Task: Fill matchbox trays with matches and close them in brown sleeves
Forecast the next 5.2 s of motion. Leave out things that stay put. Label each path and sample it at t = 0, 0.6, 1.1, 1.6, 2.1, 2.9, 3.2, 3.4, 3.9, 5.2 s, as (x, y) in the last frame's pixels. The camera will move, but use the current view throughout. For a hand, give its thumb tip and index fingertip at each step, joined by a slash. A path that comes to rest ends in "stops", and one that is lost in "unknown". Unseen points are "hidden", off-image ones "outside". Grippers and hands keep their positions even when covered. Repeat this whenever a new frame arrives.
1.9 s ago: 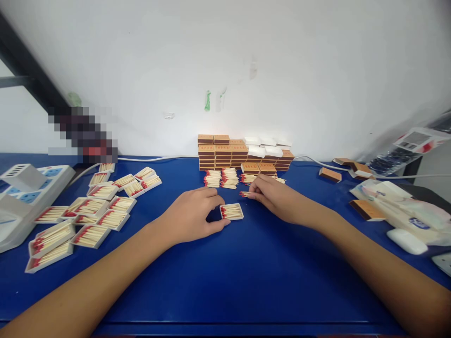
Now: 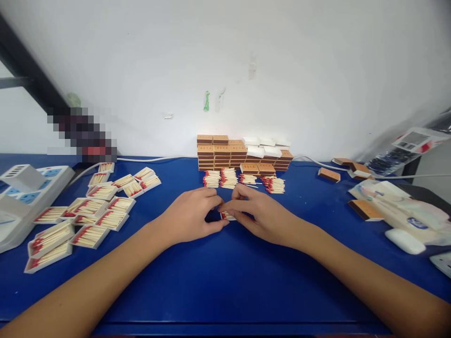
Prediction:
left hand: (226, 220)/(217, 215) (226, 221)/(219, 214) (226, 221)/(222, 211) stops
right hand: (234, 210)/(223, 216) (238, 210)/(225, 217) (239, 209)/(227, 213) (235, 210)/(237, 213) (234, 208)/(235, 211) (253, 185)/(254, 188) (260, 186)/(260, 190) (261, 186)/(261, 190) (251, 189)/(254, 190) (251, 190)/(255, 192)

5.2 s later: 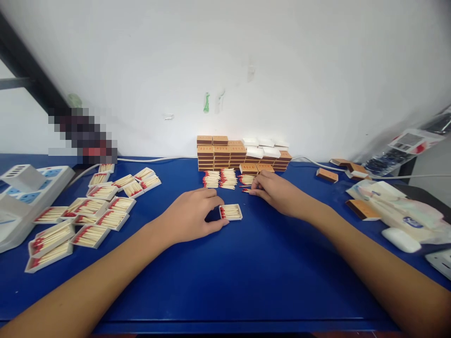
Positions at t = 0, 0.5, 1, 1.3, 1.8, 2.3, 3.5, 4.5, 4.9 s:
white matchbox tray: (230, 212) (230, 212) (230, 212) (230, 212) (230, 212) (230, 212) (230, 212) (225, 200) (222, 194)
small bunch of red-tipped matches: (250, 192) (250, 192) (237, 200) (231, 210) (230, 211) hidden hidden hidden hidden
left hand: (226, 220)/(224, 209) (226, 219)/(223, 208) (226, 220)/(223, 209) (226, 220)/(221, 211) (226, 221)/(221, 211) (225, 219)/(218, 214) (226, 221)/(221, 211) (221, 209)/(215, 201) (219, 202)/(213, 196)
right hand: (250, 189)/(254, 192) (250, 190)/(253, 193) (240, 197)/(243, 203) (234, 210)/(237, 213) (237, 207)/(236, 209) (236, 212)/(224, 215) (235, 208)/(236, 212) (261, 166)/(274, 168) (271, 163)/(282, 161)

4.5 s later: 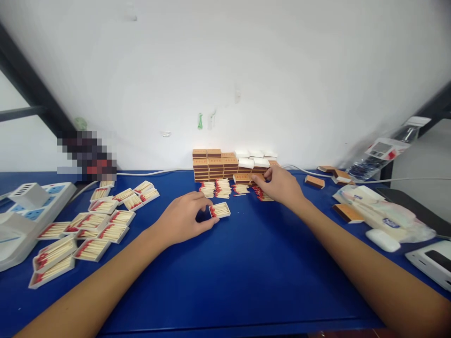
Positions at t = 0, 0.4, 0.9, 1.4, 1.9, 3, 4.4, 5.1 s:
white matchbox tray: (220, 210) (217, 205) (215, 197) (217, 199) (217, 200) (222, 205) (230, 165) hidden
brown matchbox sleeve: (259, 177) (261, 175) (235, 193) (234, 192) (234, 194) (225, 204) (231, 165) (228, 152)
left hand: (217, 218)/(212, 211) (214, 212)/(209, 207) (212, 206)/(210, 198) (214, 209)/(213, 199) (212, 211)/(211, 201) (225, 220)/(220, 199) (217, 207)/(211, 183) (214, 208)/(216, 198)
right hand: (253, 176)/(265, 178) (262, 173)/(272, 171) (238, 192)/(244, 187) (238, 191)/(239, 186) (239, 191)/(235, 186) (233, 202)/(226, 194) (234, 173)/(231, 163) (241, 160)/(244, 162)

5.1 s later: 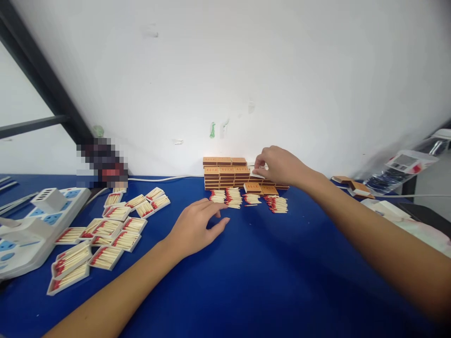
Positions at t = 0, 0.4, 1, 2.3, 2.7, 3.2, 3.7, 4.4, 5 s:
white matchbox tray: (257, 173) (251, 199) (243, 232) (243, 229) stops
small bunch of red-tipped matches: hidden hidden (253, 202) (259, 212) (243, 228) (241, 230) (241, 230) hidden hidden
small bunch of red-tipped matches: hidden hidden hidden hidden hidden (257, 212) (255, 213) (244, 227) (243, 229)
left hand: (227, 219)/(229, 208) (230, 225)/(229, 213) (237, 238)/(236, 224) stops
right hand: (253, 169)/(256, 171) (258, 204)/(258, 208) (254, 203)/(253, 202) (261, 205)/(263, 210) (243, 225)/(246, 228) (259, 216)/(259, 211) (256, 210)/(259, 213) (246, 220)/(248, 225) (257, 207)/(259, 210)

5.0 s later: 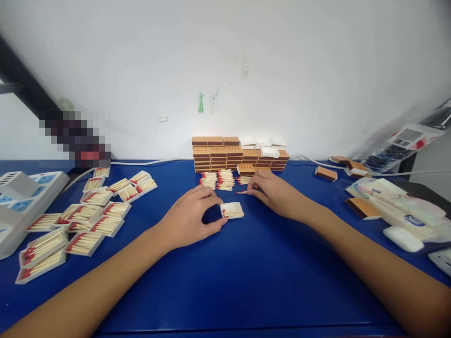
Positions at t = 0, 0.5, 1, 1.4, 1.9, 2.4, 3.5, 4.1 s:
small bunch of red-tipped matches: (244, 192) (245, 193) (245, 195) (245, 196) (237, 207) (232, 209) hidden hidden
red-tipped match: hidden hidden hidden hidden (229, 193) (229, 193) (232, 197) (226, 204)
left hand: (226, 218)/(227, 206) (226, 219)/(227, 207) (226, 218)/(226, 206) (226, 218)/(226, 206) (225, 218)/(225, 207) (225, 218)/(225, 208) (219, 215)/(218, 208) (220, 215)/(219, 207)
right hand: (249, 189)/(251, 192) (254, 188)/(257, 194) (246, 192)/(247, 194) (247, 192)/(250, 198) (243, 197)/(245, 204) (239, 201)/(243, 208) (235, 194)/(238, 198) (237, 207)/(240, 211)

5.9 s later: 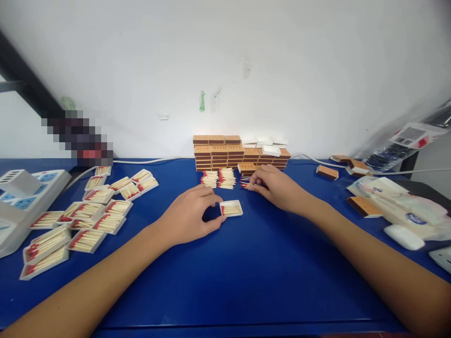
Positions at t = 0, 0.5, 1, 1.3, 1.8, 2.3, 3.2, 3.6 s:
small bunch of red-tipped matches: (249, 186) (250, 190) (235, 205) (232, 207) (231, 206) hidden hidden hidden
right hand: (248, 185)/(253, 187) (249, 189)/(255, 192) (235, 202)/(240, 207) (239, 203)/(242, 203) (240, 203)/(241, 208) (234, 207)/(237, 210) (250, 192)/(254, 197) (246, 194)/(250, 199)

